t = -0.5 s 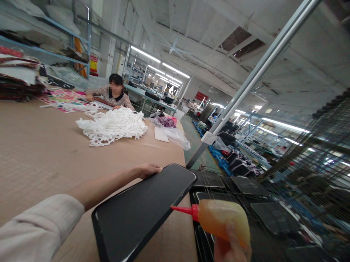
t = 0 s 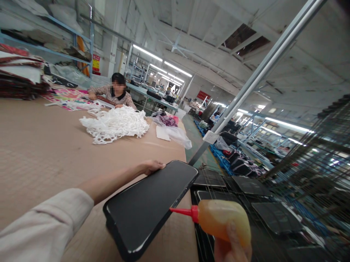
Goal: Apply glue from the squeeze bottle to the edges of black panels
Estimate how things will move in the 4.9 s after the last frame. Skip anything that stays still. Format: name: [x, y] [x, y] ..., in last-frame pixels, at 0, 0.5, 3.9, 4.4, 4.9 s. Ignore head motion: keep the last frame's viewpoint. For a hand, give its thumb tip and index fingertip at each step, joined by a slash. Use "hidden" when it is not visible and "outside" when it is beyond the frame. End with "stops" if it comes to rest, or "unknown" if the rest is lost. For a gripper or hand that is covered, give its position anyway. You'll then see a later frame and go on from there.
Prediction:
black rounded rectangular panel: [153, 202] [155, 200] hidden hidden [164, 177]
yellow glue squeeze bottle with red nozzle: [222, 221] [221, 221] [196, 216] [221, 216] [252, 216]
right hand: [227, 223]/[232, 219] [225, 222]/[232, 214] [200, 218]/[210, 214] unknown

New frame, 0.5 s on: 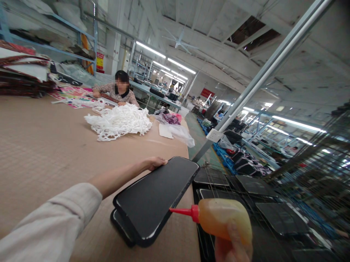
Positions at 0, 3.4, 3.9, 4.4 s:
black rounded rectangular panel: [157, 196] hidden hidden [166, 175]
yellow glue squeeze bottle with red nozzle: [223, 220] [198, 214] [224, 215] [256, 216]
right hand: [227, 221]/[235, 214] [202, 216]/[212, 212] unknown

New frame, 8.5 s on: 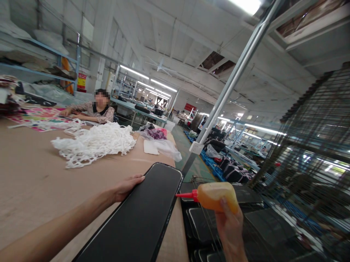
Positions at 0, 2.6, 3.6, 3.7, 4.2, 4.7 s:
black rounded rectangular panel: [142, 215] [121, 209] [107, 235] [109, 234] [111, 229] [109, 229]
yellow glue squeeze bottle with red nozzle: [215, 197] [215, 233] [218, 208] [218, 210] [219, 216] [220, 223]
left hand: [150, 179]/[150, 180] [137, 190]/[146, 189] [126, 202]/[139, 205] [127, 201]/[139, 205] [129, 199]/[139, 203] [126, 198]/[137, 202]
right hand: [222, 196]/[224, 190] [231, 235]/[222, 222] [225, 210]/[226, 195] [225, 212]/[227, 196] [226, 219]/[229, 202] [226, 229]/[229, 211]

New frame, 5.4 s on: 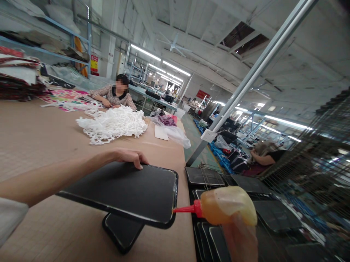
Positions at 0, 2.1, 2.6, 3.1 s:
black rounded rectangular panel: [127, 191] [133, 200] [138, 199] [143, 198]
yellow glue squeeze bottle with red nozzle: [226, 207] hidden [213, 212] [210, 213]
left hand: [141, 172]/[151, 176] [149, 174]/[154, 175] [152, 173]/[155, 175] [155, 172]/[158, 175]

